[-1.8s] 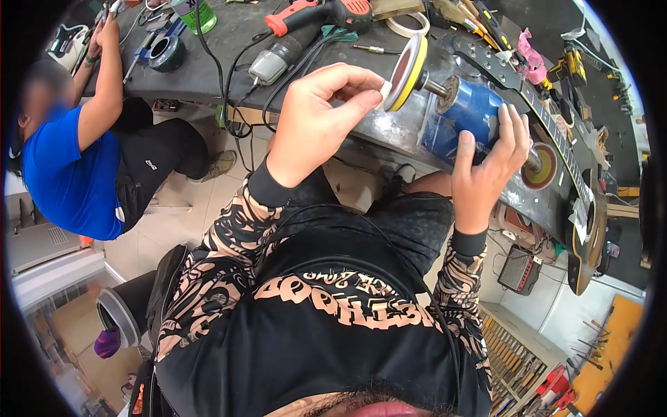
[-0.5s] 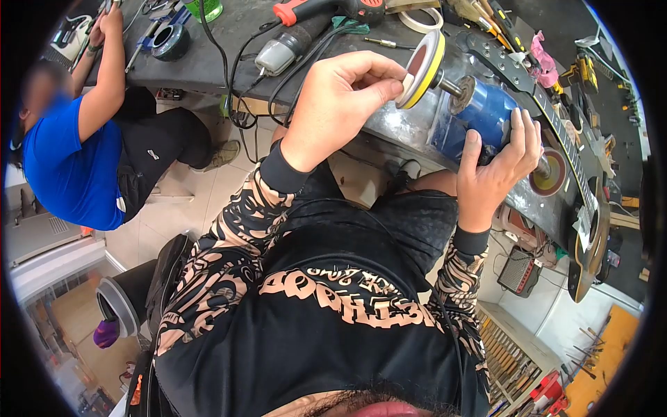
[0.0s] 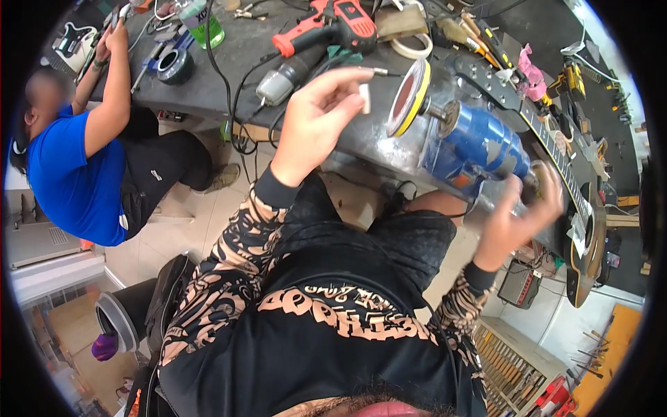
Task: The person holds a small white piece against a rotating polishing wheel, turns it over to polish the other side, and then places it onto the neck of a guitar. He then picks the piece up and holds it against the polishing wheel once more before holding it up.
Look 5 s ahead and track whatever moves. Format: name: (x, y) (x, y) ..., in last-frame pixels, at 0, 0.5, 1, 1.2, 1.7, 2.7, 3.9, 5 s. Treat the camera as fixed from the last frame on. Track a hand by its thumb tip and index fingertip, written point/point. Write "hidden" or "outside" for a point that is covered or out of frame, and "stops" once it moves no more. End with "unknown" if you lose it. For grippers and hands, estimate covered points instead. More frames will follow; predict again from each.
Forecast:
small white guitar nut: (365, 98) (354, 113) stops
red sanding disc with smooth white ring: hidden outside outside outside (250, 161) (303, 65) (366, 16) (366, 16)
worn red sanding disc with speckled white ring: (404, 97) (404, 97) (404, 97) (400, 112) (390, 111) (390, 101) (407, 95) (405, 99)
left hand: (364, 103)/(372, 88) (349, 93)/(355, 79) outside outside (215, 160)/(217, 162) (254, 48)/(255, 36) (402, 140)/(403, 100) (396, 119)/(408, 94)
right hand: (510, 174)/(543, 161) (544, 195)/(576, 193) (447, 92)/(437, 77) (421, 88)/(416, 87) (400, 114)/(403, 104) (395, 119)/(369, 79) (486, 182)/(498, 113) (485, 182)/(495, 111)

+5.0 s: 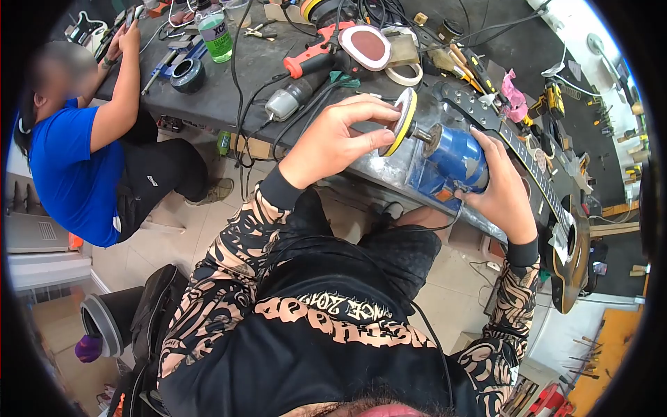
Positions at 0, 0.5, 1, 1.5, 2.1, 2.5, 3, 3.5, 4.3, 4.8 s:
small white guitar nut: (350, 133) (350, 133) (350, 133) (350, 133) (350, 133) (350, 133) (350, 133) (350, 133) (350, 133) (331, 125)
red sanding disc with smooth white ring: (366, 46) (366, 46) (366, 46) (377, 51) (390, 106) (396, 108) (397, 114) (398, 117) stops
worn red sanding disc with speckled white ring: (396, 121) (393, 116) outside (401, 10) stops
left hand: (389, 137)/(399, 116) (381, 134)/(385, 122) outside (361, 71)/(373, 39) (400, 117)/(383, 103) (406, 121)/(388, 106) (411, 133)/(390, 109) (412, 138)/(397, 109) (379, 124)/(390, 95) (327, 130)/(332, 121)

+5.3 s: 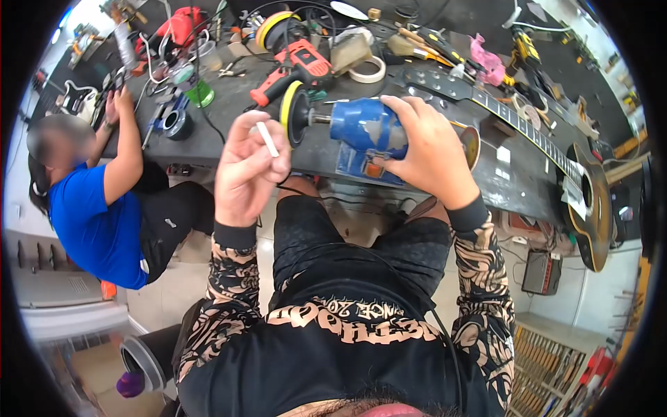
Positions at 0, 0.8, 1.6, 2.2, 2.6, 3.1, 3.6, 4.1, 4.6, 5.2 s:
small white guitar nut: (268, 139) (538, 91) (474, 95) (473, 98) (471, 99) (470, 99) (469, 100) (474, 98) (420, 9) (282, 112)
blue bench grinder with yellow wheel: (367, 127) (391, 137) (391, 137) (391, 137) (391, 137) (391, 137) (391, 137) (391, 137) (391, 137) (413, 144)
acoustic guitar: (552, 152) (552, 152) (543, 172) (543, 172) (542, 170) (541, 167) (541, 163) (545, 157) (545, 148) (545, 148)
left hand: (262, 153)/(261, 110) (533, 105)/(555, 84) (462, 104)/(476, 85) (462, 111)/(471, 98) (460, 111)/(471, 98) (461, 111)/(471, 98) (458, 112)/(473, 99) (465, 111)/(478, 96) outside (275, 114)/(284, 102)
right hand: (387, 157)/(387, 100) (545, 89)/(529, 81) (487, 117)/(490, 94) (488, 122)/(489, 97) (488, 123)/(490, 98) (487, 127)/(489, 100) (486, 129)/(489, 101) (486, 130)/(488, 101) (466, 143)/(462, 89) (453, 166)/(435, 112)

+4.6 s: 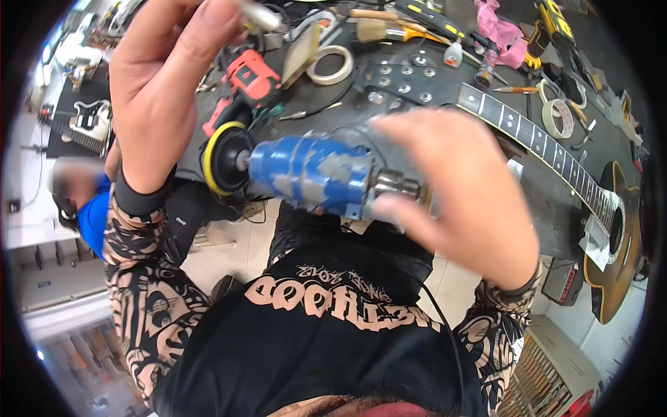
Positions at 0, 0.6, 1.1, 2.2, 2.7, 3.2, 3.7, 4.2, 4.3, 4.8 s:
small white guitar nut: (261, 16) (191, 177) (232, 169) (267, 256) (248, 186) (263, 185) (271, 191) (272, 189) stops
blue bench grinder with yellow wheel: (311, 172) (354, 178) (376, 179) (406, 165) stops
left hand: (196, 18)/outside (184, 182)/(192, 165) (217, 170)/(234, 165) (256, 251)/(269, 250) (240, 188)/(247, 184) (256, 187)/(258, 182) (263, 190)/(262, 185) (268, 187)/(265, 186) stops
right hand: (405, 196)/(392, 116) (402, 210)/(363, 148) (369, 223)/(337, 161) (286, 260)/(270, 254) (388, 227)/(362, 171) (374, 220)/(357, 163) (348, 167)/(363, 148) stops

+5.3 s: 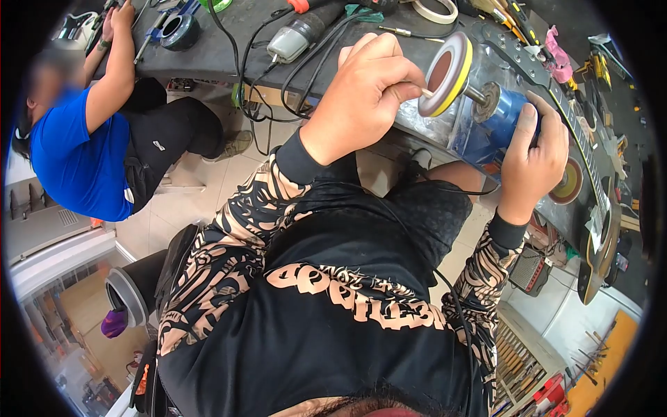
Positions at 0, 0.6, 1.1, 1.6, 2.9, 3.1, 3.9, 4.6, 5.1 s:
small white guitar nut: (425, 92) (426, 94) (426, 96) (425, 98) (423, 101) (425, 100) (423, 90) (448, 171) (436, 145)
left hand: (412, 90)/(417, 86) (411, 92)/(418, 87) (412, 93)/(417, 90) (412, 97)/(416, 94) (409, 99)/(414, 95) (413, 99)/(415, 95) (415, 94)/(418, 89) (436, 174)/(438, 165) (435, 153)/(439, 147)
right hand: (526, 104)/(529, 96) (527, 103)/(529, 95) (526, 103)/(528, 96) (526, 102)/(529, 96) (528, 103)/(529, 98) (527, 103)/(530, 98) (526, 107)/(531, 99) (443, 175)/(462, 166) (448, 164)/(474, 150)

